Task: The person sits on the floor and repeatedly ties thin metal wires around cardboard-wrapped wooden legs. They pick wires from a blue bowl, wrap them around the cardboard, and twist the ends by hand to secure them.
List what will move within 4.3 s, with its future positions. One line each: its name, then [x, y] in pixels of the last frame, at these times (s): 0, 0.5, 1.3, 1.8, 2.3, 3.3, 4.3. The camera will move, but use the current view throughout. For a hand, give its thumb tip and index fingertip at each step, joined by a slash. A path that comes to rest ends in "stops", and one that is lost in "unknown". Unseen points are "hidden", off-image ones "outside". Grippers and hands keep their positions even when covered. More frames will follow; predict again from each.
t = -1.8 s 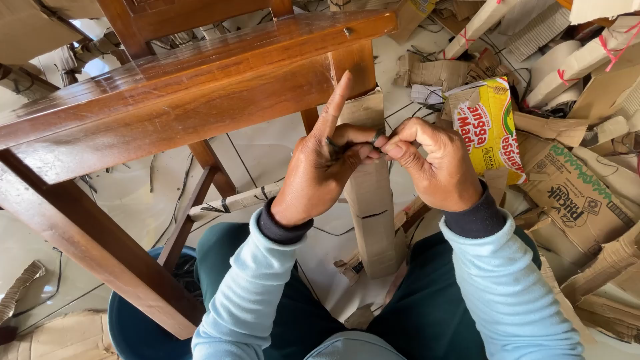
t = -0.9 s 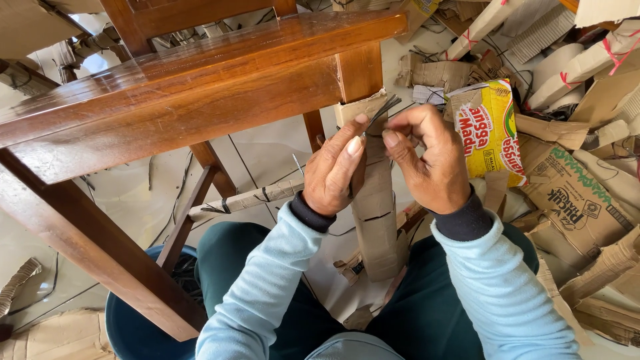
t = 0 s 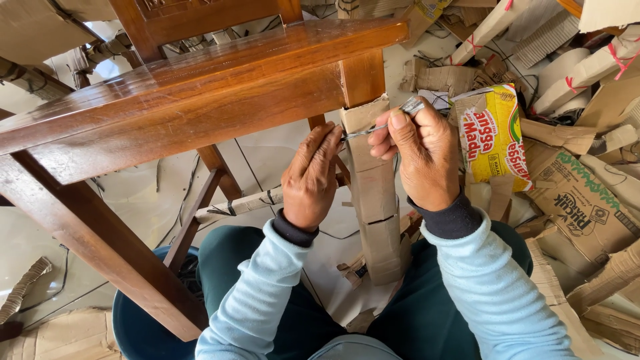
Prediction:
left hand: [334, 143]/[339, 127] [311, 131]/[326, 148] [300, 136]/[312, 153] [357, 160]/[344, 132] [340, 149]/[341, 147] [340, 154]/[339, 170] [346, 135]/[358, 146]
right hand: [395, 113]/[379, 124] [414, 106]/[393, 119] [402, 102]/[382, 129] [402, 103]/[384, 128] [404, 100]/[387, 126] [428, 89]/[407, 115] [437, 92]/[417, 108]

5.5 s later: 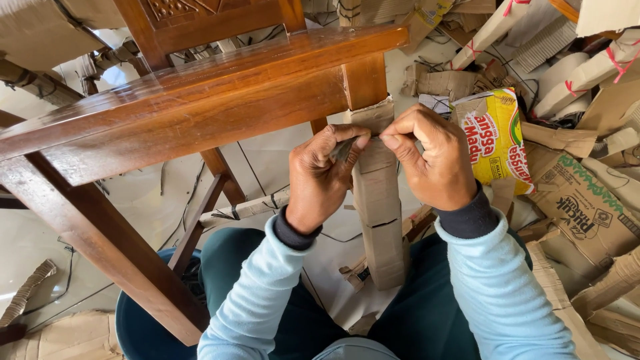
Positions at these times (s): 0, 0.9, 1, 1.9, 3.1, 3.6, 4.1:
dark grey tie strip: [375, 135] [362, 126] [356, 128] [361, 133] [358, 137] [366, 134] [366, 134]
long cardboard wrapping sleeve: [378, 195] [378, 195] [378, 195] [378, 195] [378, 195] [376, 186] [373, 178]
left hand: [362, 137]/[366, 133] [359, 150]/[341, 122] [357, 149]/[341, 123] [351, 142]/[357, 137] [336, 144]/[339, 139] [349, 159]/[341, 135] [384, 177]/[360, 149]
right hand: [388, 132]/[386, 138] [373, 128]/[368, 129] [372, 129]/[365, 129] [368, 134]/[367, 137] [395, 119]/[395, 125] [367, 180]/[400, 141] [401, 173]/[391, 168]

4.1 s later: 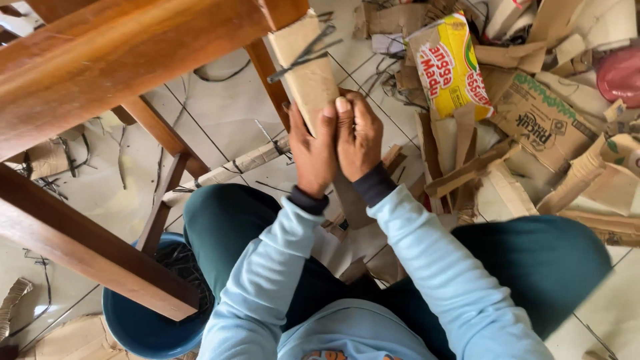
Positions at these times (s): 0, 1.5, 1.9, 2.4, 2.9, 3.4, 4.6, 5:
blue plastic bowl of ties: [160, 298] [160, 298] [160, 298] [182, 262] [222, 195] [489, 89] [394, 89] [390, 98]
long cardboard wrapping sleeve: [322, 115] [325, 123] [326, 121] [323, 127] [327, 83] [328, 106] [338, 105] [329, 93]
left hand: [331, 109]/[303, 86] [186, 262]/[163, 263] [186, 318]/[197, 322] unknown
right hand: [346, 101]/[337, 100] [332, 136]/[326, 121] [332, 138]/[325, 120] [329, 135]/[323, 113] [334, 128]/[330, 103] [443, 135]/[416, 116] [421, 122]/[433, 115] [427, 110]/[441, 107]

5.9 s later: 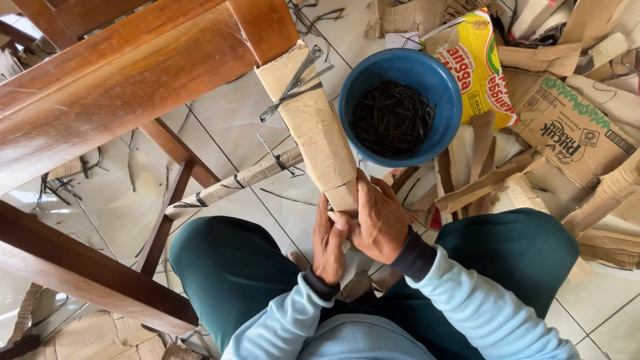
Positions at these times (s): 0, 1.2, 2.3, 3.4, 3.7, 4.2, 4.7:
dark grey tie strip: hidden hidden [367, 157] [333, 221] [320, 201] [272, 222] [356, 209]
left hand: [340, 215]/[321, 182] [364, 203]/[328, 179] [367, 199]/[322, 170] [314, 178]/[320, 164] [314, 166]/[324, 155] [301, 191]/[313, 190] [346, 204]/[350, 193]
right hand: [332, 213]/[352, 163] [418, 131]/[426, 137] [378, 174]/[371, 171] [330, 208]/[341, 188] [331, 207]/[337, 188] [329, 208]/[332, 185] [350, 205]/[364, 186]

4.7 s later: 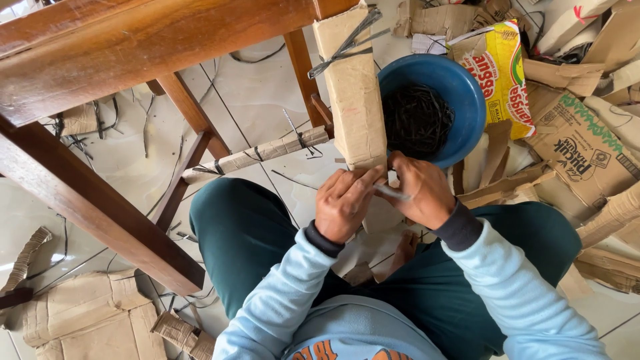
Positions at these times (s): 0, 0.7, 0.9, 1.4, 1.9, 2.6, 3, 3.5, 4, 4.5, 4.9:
dark grey tie strip: [380, 188] [397, 178] [392, 178] [383, 178] [369, 168] [369, 176] [370, 172] [370, 180] [373, 174] stops
left hand: [375, 179]/[381, 167] [382, 184]/[388, 174] [383, 184]/[387, 179] [371, 179]/[377, 176] [370, 172]/[367, 187] [356, 190]/[364, 178] [376, 186]/[370, 175] [365, 183]/[366, 182] [354, 180]/[352, 188] [356, 184]/[361, 198] [361, 183]/[363, 198]
right hand: [372, 186]/[387, 169] [393, 187]/[392, 189] [403, 178]/[388, 163] [394, 176]/[392, 182] [376, 177]/[377, 171] [377, 178]/[382, 184] [373, 183]/[378, 186] [375, 174]/[377, 176] [404, 159]/[409, 179] [403, 153]/[396, 178] [408, 131]/[405, 158]

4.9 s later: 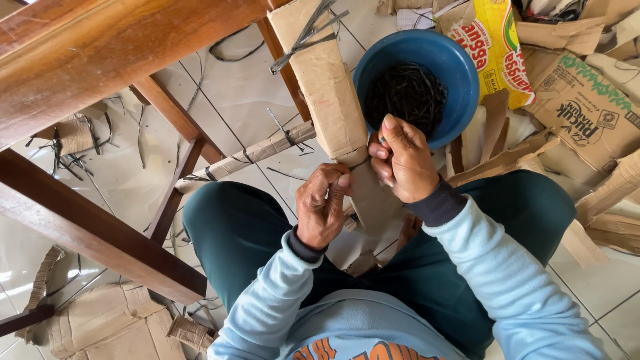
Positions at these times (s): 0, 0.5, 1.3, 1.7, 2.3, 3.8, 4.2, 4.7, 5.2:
dark grey tie strip: [359, 164] [368, 160] [390, 140] [396, 150] [394, 141] [389, 141] [380, 141] [383, 146] [373, 139]
left hand: [341, 174]/[346, 190] [358, 167]/[359, 177] [391, 144]/[376, 149] [386, 152]/[390, 148] [390, 153]/[386, 150] [383, 151]/[387, 150] [379, 154]/[374, 134] [376, 163]/[375, 133] [374, 164]/[374, 133]
right hand: [388, 115]/[388, 143] [401, 127]/[393, 157] [417, 123]/[401, 146] [417, 136]/[407, 157] [410, 144]/[387, 124] [397, 147]/[394, 151] [389, 160]/[389, 141] [388, 148]/[393, 141] [384, 156]/[384, 153]

